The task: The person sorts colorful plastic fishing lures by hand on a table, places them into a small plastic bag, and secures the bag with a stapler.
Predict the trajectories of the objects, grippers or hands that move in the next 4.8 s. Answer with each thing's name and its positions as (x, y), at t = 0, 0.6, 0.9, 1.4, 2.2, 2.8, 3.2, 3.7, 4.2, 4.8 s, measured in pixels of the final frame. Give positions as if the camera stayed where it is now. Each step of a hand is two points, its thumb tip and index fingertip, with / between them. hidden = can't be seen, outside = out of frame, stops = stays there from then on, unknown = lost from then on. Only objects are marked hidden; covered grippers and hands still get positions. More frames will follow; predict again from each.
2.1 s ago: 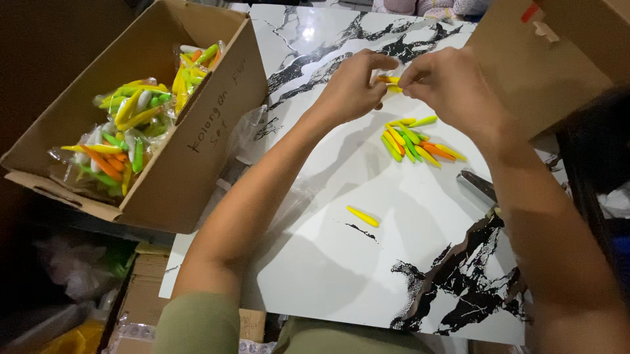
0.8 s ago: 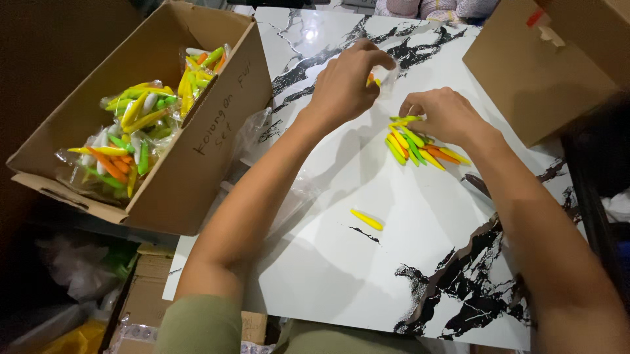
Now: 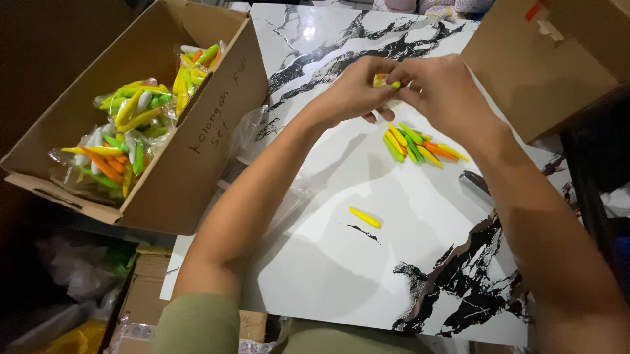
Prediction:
small clear plastic bag: (384, 83) (395, 90) (391, 87) (387, 86) (403, 82) (392, 70) (390, 80) (403, 102) (409, 94) (400, 89)
orange fishing lure: (440, 151) (440, 151) (438, 151) (433, 114) (402, 74) hidden hidden hidden hidden hidden
yellow fishing lure: (454, 152) (454, 152) (448, 149) (455, 110) hidden hidden hidden hidden hidden hidden
green fishing lure: (412, 135) (412, 135) (412, 135) (412, 135) (412, 135) (414, 132) (421, 81) hidden hidden hidden
left hand: (395, 88)/(408, 92) (385, 82)/(409, 71) (378, 84)/(406, 71) (377, 84)/(405, 71) (396, 78)/(419, 69) (373, 78)/(396, 62) (369, 80)/(403, 61) (395, 94)/(429, 84) (388, 87)/(421, 68) (378, 82)/(411, 67)
right hand: (402, 92)/(389, 81) (439, 122)/(444, 115) (448, 160)/(450, 148) (447, 120)/(435, 109) (431, 71)/(430, 59) (422, 137)/(411, 133) (437, 87)/(425, 72) (415, 97)/(395, 88) (445, 79)/(441, 71) (447, 162)/(436, 145)

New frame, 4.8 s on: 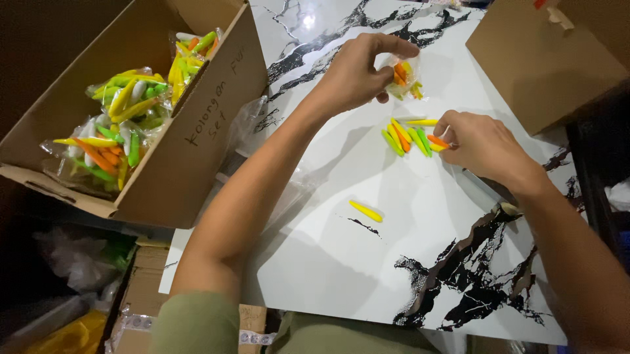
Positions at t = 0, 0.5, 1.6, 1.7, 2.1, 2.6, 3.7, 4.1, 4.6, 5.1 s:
small clear plastic bag: (404, 79) (403, 90) (408, 89) (409, 92) (402, 81) (399, 87) (410, 84) (404, 77) (418, 95) (406, 77)
orange fishing lure: (438, 142) (435, 76) hidden hidden hidden hidden hidden hidden hidden hidden
yellow fishing lure: (437, 148) (429, 84) hidden hidden hidden hidden hidden hidden hidden hidden
yellow fishing lure: (422, 123) (422, 123) (422, 123) (422, 123) (421, 123) (424, 85) hidden hidden hidden hidden
white fishing lure: (408, 118) (408, 118) (408, 118) (408, 118) (425, 118) (416, 76) hidden hidden hidden hidden
green fishing lure: (424, 142) (424, 142) (424, 142) (424, 142) (424, 142) (424, 142) (424, 142) (431, 143) (426, 57) hidden
left hand: (381, 72)/(416, 56) (386, 82)/(415, 67) (412, 63)/(425, 66) (419, 70)/(421, 69) (386, 77)/(414, 66) (384, 82)/(411, 71) (400, 66)/(422, 66) (384, 79)/(411, 75) (401, 90)/(432, 77) (394, 72)/(420, 59)
right hand: (451, 155)/(440, 138) (442, 90)/(428, 68) (438, 123)/(428, 100) (428, 127)/(408, 115) (435, 121)/(418, 118) (436, 87)/(424, 71) (430, 121)/(436, 106) (430, 153)/(426, 139) (421, 66)/(443, 27) (449, 63)/(449, 51)

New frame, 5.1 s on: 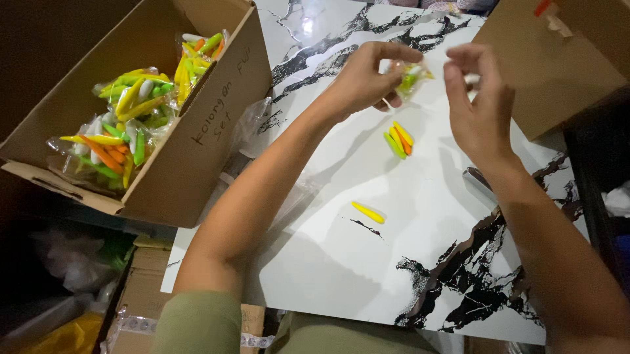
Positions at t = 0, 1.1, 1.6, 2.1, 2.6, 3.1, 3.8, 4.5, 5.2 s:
small clear plastic bag: (409, 80) (401, 71) (422, 100) (421, 96) (400, 77) (398, 72) (397, 110) (418, 125) (424, 128)
orange fishing lure: (404, 143) (422, 120) (427, 85) hidden hidden hidden hidden hidden hidden
yellow fishing lure: (404, 134) (415, 115) hidden hidden hidden hidden hidden hidden hidden
yellow fishing lure: (397, 140) (397, 140) (397, 140) (397, 140) (422, 147) (395, 125) hidden hidden hidden
lime fishing lure: (394, 146) (394, 146) (394, 146) (394, 146) (394, 146) (395, 124) hidden hidden hidden
left hand: (398, 74)/(423, 62) (373, 84)/(402, 72) (397, 93)/(430, 78) (410, 90)/(429, 93) (376, 63)/(398, 67) (381, 61)/(412, 49) (399, 68)/(438, 41) (447, 95)/(437, 113) (451, 80)/(462, 95)
right hand: (453, 66)/(452, 54) (426, 133)/(419, 117) (439, 87)/(422, 77) (421, 96)/(408, 94) (430, 147)/(419, 146) (397, 138)/(390, 118) (431, 90)/(415, 57) (434, 94)/(437, 47) (455, 70)/(461, 71)

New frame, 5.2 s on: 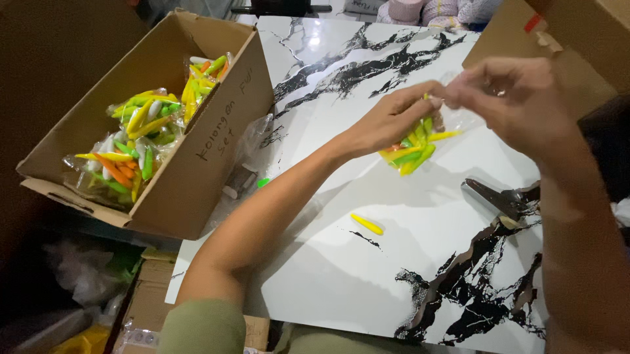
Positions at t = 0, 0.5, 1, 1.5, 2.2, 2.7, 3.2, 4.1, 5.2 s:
small clear plastic bag: (415, 144) (425, 151) (428, 132) (418, 125) (422, 140) (417, 140) (418, 132) (420, 138) (424, 139)
left hand: (438, 98)/(451, 112) (448, 141)/(460, 145) (454, 130)/(439, 145) (445, 117)/(422, 132) (428, 88)/(439, 72) (419, 81)/(438, 88) (430, 96)/(437, 84) (434, 100)/(443, 101) (426, 102)/(429, 110)
right hand: (444, 89)/(450, 89) (469, 51)/(472, 61) (468, 64)/(477, 58) (503, 49)/(494, 54) (452, 95)/(447, 81) (447, 97)/(438, 101) (448, 94)/(450, 86) (440, 107)/(439, 116) (458, 121)/(458, 118)

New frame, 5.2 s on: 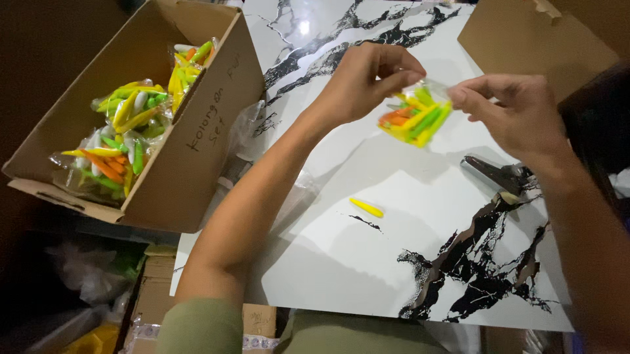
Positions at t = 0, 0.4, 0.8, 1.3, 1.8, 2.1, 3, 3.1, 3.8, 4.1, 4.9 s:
small clear plastic bag: (416, 116) (404, 95) (422, 101) (425, 96) (428, 98) (422, 85) (422, 91) (420, 91) (422, 67) (412, 82) (409, 113)
metal stapler: (491, 177) (493, 156) (528, 31) (487, 31) (492, 31) (485, 31) (475, 22) (475, 24) (536, 17) (443, 130) (449, 156)
left hand: (417, 76)/(420, 84) (404, 59)/(404, 67) (425, 69)/(426, 74) (428, 58)/(435, 65) (435, 62)/(440, 55) (416, 61)/(429, 45) (412, 64)/(446, 33) (418, 60)/(447, 34) (431, 52)/(442, 24) (402, 52)/(430, 18) (342, 147)/(362, 53)
right hand: (451, 94)/(451, 92) (478, 150)/(472, 136) outside (523, 1)/(510, 15) outside/(511, 15) outside/(510, 6) outside/(497, 1) outside/(495, 4) outside (428, 125)/(440, 123) (438, 80)/(442, 85)

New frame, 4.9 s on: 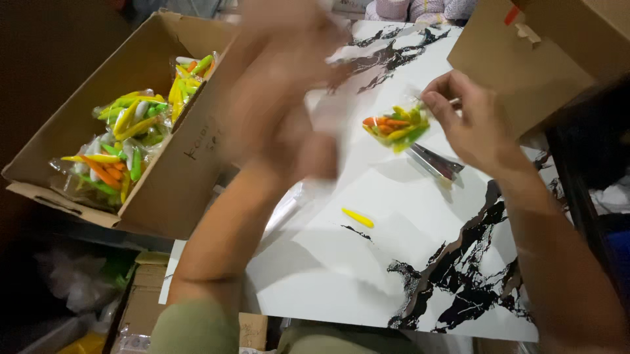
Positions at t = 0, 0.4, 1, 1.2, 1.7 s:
small clear plastic bag: (398, 126) (398, 128) (384, 161) (364, 167) (39, 101)
left hand: (325, 156)/(346, 73) (388, 99)/(383, 62) (378, 132)/(373, 124) (357, 131)/(346, 136) outside
right hand: (424, 96)/(428, 100) (415, 93)/(414, 96) (389, 128)/(386, 123) (383, 142)/(377, 128) (392, 131)/(379, 128)

